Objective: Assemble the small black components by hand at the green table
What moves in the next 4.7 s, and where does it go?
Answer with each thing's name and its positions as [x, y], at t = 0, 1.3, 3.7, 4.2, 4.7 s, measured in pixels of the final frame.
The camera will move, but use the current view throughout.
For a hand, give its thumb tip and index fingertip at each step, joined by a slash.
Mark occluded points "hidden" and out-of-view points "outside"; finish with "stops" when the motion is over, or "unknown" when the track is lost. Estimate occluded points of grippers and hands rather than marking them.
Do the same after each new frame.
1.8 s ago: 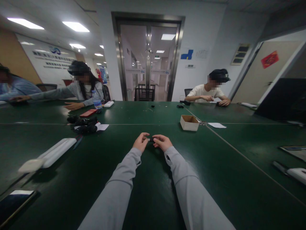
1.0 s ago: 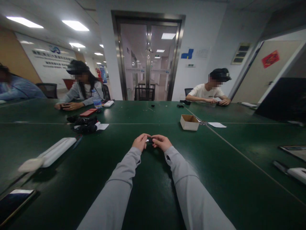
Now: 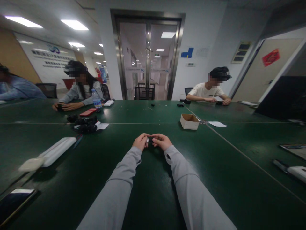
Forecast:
small black component with metal part: [150, 139] [151, 139] [87, 175] [144, 146] [150, 135]
left hand: [147, 137]/[150, 136] [148, 139]/[150, 136] [85, 174]/[88, 174] [143, 145]/[142, 143] [150, 135]/[147, 134]

